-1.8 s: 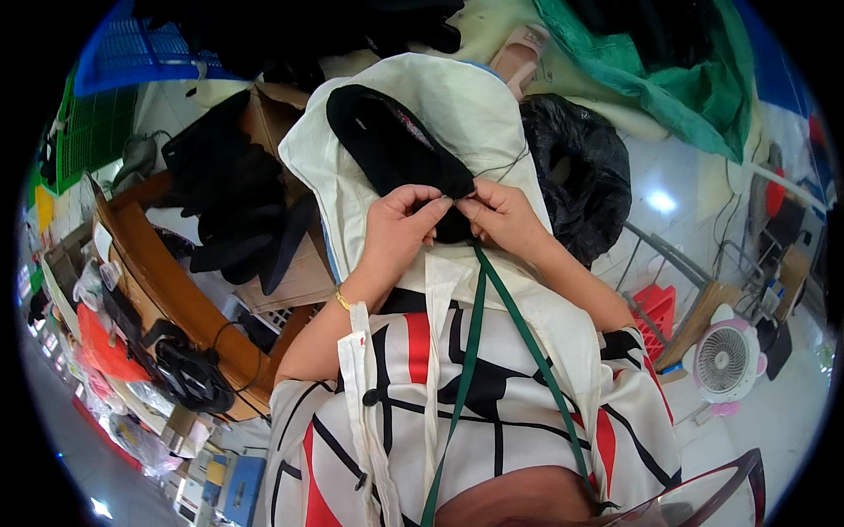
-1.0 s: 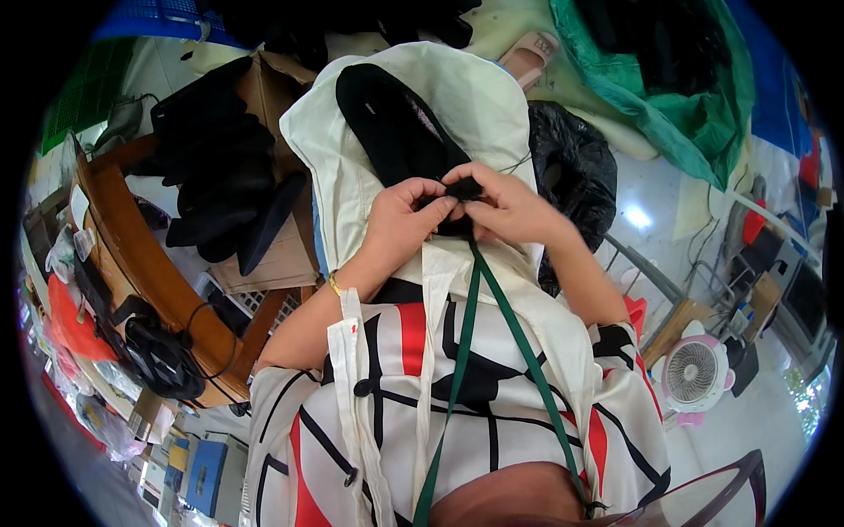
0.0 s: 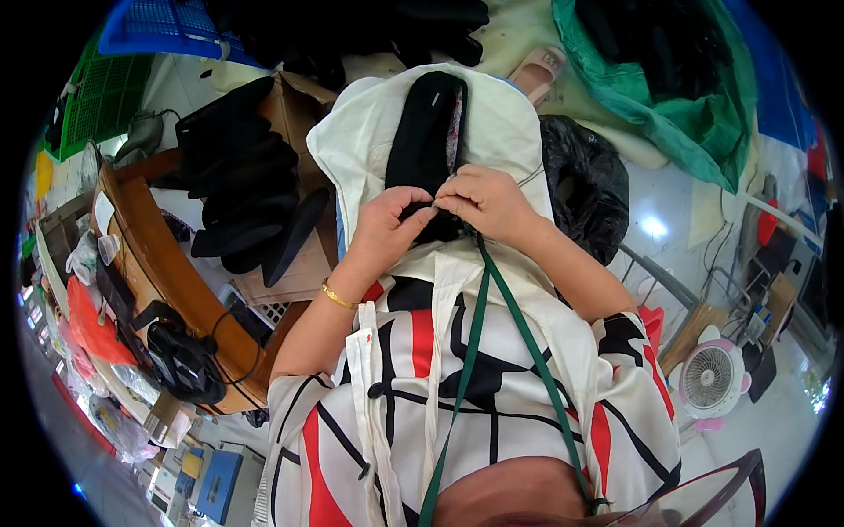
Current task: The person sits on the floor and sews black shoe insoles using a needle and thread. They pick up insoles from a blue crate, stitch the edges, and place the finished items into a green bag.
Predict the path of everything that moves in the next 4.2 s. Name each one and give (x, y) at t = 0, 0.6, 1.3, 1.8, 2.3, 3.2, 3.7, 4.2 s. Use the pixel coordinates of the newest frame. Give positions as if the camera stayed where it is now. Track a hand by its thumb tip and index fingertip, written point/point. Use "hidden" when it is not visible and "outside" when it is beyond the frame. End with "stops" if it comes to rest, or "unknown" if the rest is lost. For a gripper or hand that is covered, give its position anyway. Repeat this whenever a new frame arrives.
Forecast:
sewing needle with black thread: (435, 202) (566, 166) (723, 160) (440, 210) (438, 211) (414, 204) (492, 117) (563, 69)
left hand: (429, 213)/(426, 199) (429, 224)/(433, 213) (424, 222)/(428, 212) (419, 231)/(430, 219) (418, 232)/(430, 219) (419, 232)/(425, 221) (420, 224)/(423, 214) (421, 222)/(420, 213)
right hand: (446, 204)/(446, 199) (590, 139)/(573, 126) (737, 166)/(734, 156) (456, 217)/(449, 210) (457, 218)/(448, 210) (430, 200)/(432, 193) (503, 85)/(494, 96) (586, 73)/(577, 65)

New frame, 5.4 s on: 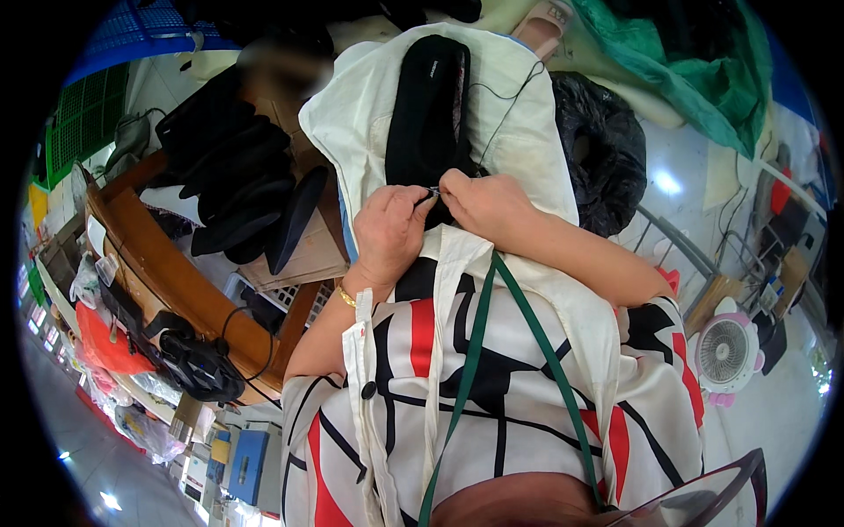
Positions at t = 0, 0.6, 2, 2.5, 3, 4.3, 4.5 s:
black cloth shoe with floral lining: (427, 121) (427, 122) (432, 126) (432, 123) (438, 127) (400, 148) (401, 147)
sewing needle with black thread: (437, 191) (422, 184) hidden hidden hidden (358, 113) (363, 114)
left hand: (426, 200)/(423, 192) (430, 207)/(428, 192) (430, 198)/(428, 191) (435, 193)/(410, 183) (422, 208)/(399, 205) (361, 128)/(342, 128) (362, 132)/(345, 131)
right hand: (448, 197)/(455, 190) (438, 184)/(445, 177) unknown

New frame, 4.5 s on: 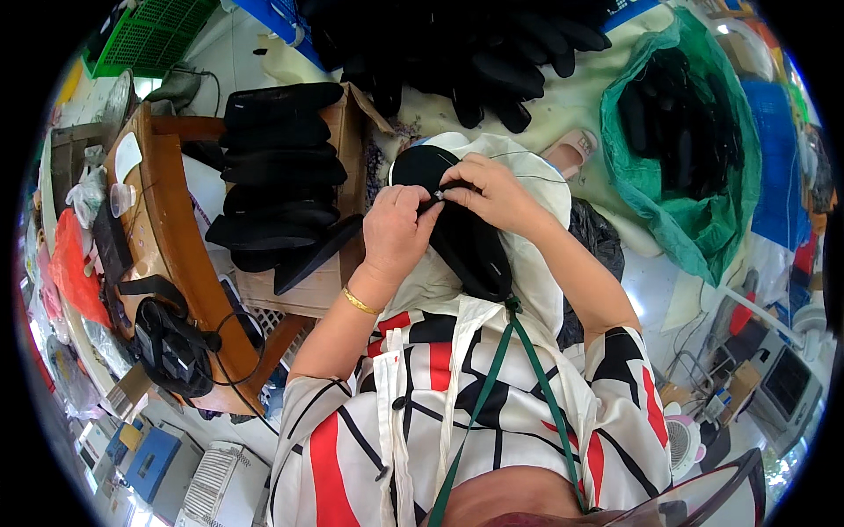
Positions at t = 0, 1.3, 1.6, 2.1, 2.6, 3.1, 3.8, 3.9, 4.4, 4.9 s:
black cloth shoe with floral lining: (462, 231) (465, 234) (459, 243) (447, 241) (449, 235) (455, 238) (437, 248) stops
sewing needle with black thread: (440, 192) (467, 153) (451, 166) (449, 205) (505, 202) (542, 237) (434, 202) stops
left hand: (436, 206)/(424, 200) (443, 208)/(425, 185) (433, 201)/(423, 186) (424, 198)/(418, 179) (426, 200)/(421, 178) (453, 180)/(421, 175) (417, 186)/(415, 192) (418, 186)/(415, 192) (418, 187)/(413, 200) (422, 188)/(416, 201)
right hand: (450, 194)/(448, 180) (465, 154)/(464, 157) (461, 159)/(448, 181) (458, 200)/(451, 221) (500, 208)/(499, 210) (537, 248)/(533, 240) (448, 216)/(447, 212) stops

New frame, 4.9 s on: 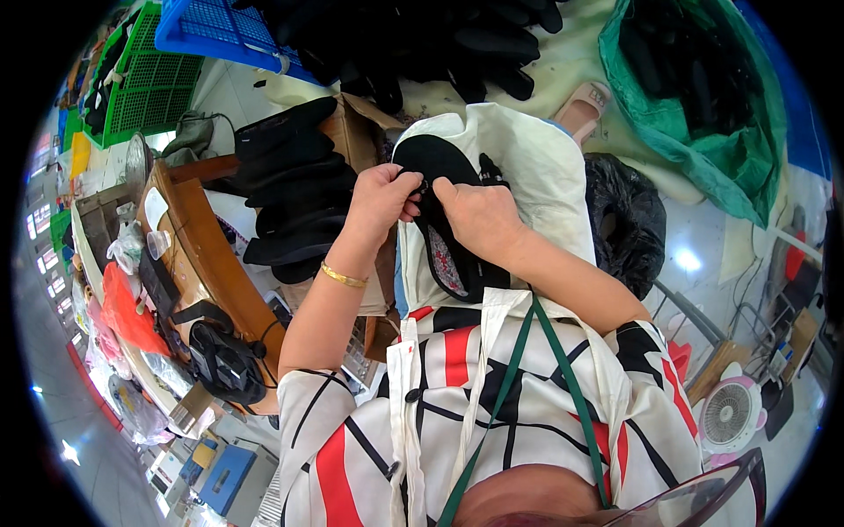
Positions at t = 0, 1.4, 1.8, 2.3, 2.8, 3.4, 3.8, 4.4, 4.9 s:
black cloth shoe with floral lining: (442, 227) (456, 232) (460, 228) (456, 218) (459, 222) (456, 224) (458, 224) (433, 195) (456, 246)
sewing needle with black thread: (429, 186) (423, 172) (412, 173) (520, 121) (695, 132) (458, 112) (453, 106) (453, 176) (524, 257)
left hand: (418, 175)/(416, 188) (423, 177)/(423, 190) (411, 181)/(419, 185) (426, 193)/(409, 185) (424, 205)/(432, 188) (431, 201)/(422, 170) (432, 197)/(425, 168) (417, 151)/(421, 125) (467, 211)/(477, 197)
right hand: (451, 201)/(451, 195) (435, 177)/(436, 169) (423, 180)/(430, 176) (525, 98)/(532, 108) (715, 115)/(714, 113) (463, 115)/(474, 118) (464, 84)/(457, 127) (469, 164)/(462, 193) (527, 262)/(524, 277)

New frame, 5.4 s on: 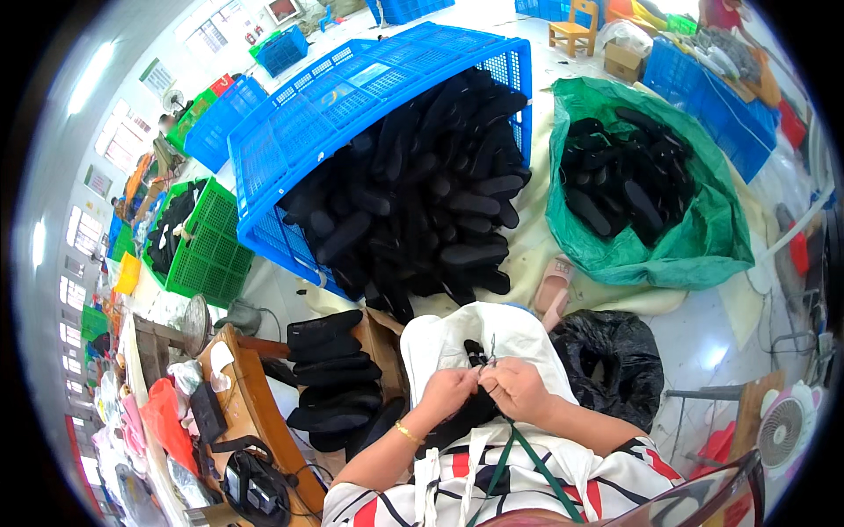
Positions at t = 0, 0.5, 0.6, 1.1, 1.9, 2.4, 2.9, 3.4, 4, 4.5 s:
black cloth shoe with floral lining: (462, 415) (472, 410) (475, 407) (469, 414) (468, 412) (477, 409) (475, 399) (474, 401) (473, 401) (475, 408)
sewing needle with black thread: (481, 373) (601, 368) (580, 355) (483, 377) (492, 370) (685, 339) (661, 335) (691, 326) (524, 361) (493, 394)
right hand: (484, 383)/(488, 381) (598, 368)/(599, 365) (579, 368)/(580, 362) (491, 380)/(492, 377) (495, 363)/(495, 366) (698, 333)/(697, 336) (676, 326)/(675, 328) (710, 317)/(709, 321) (527, 372)/(527, 363) (494, 408)/(501, 405)

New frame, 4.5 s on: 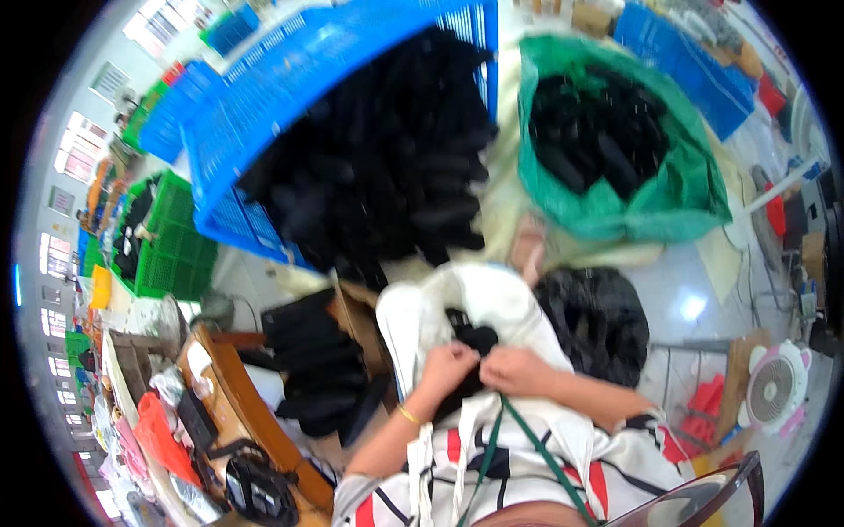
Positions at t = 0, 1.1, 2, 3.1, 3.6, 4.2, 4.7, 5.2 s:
sewing needle with black thread: (481, 362) (499, 334) (674, 216) (482, 335) (492, 343) hidden hidden hidden
small thread snips: (495, 378) (495, 378) (495, 378) (495, 378) (499, 377) (471, 349) (467, 346) (464, 385)
left hand: (475, 352)/(470, 360) (455, 354)/(456, 358) (461, 349)/(453, 355) (457, 342)/(454, 344) stops
right hand: (485, 377)/(491, 374) (501, 309)/(497, 312) (696, 197)/(693, 199) (496, 344)/(492, 343) (495, 385)/(513, 375) (479, 355)/(482, 344) (474, 352)/(483, 348) (477, 377)/(473, 358)

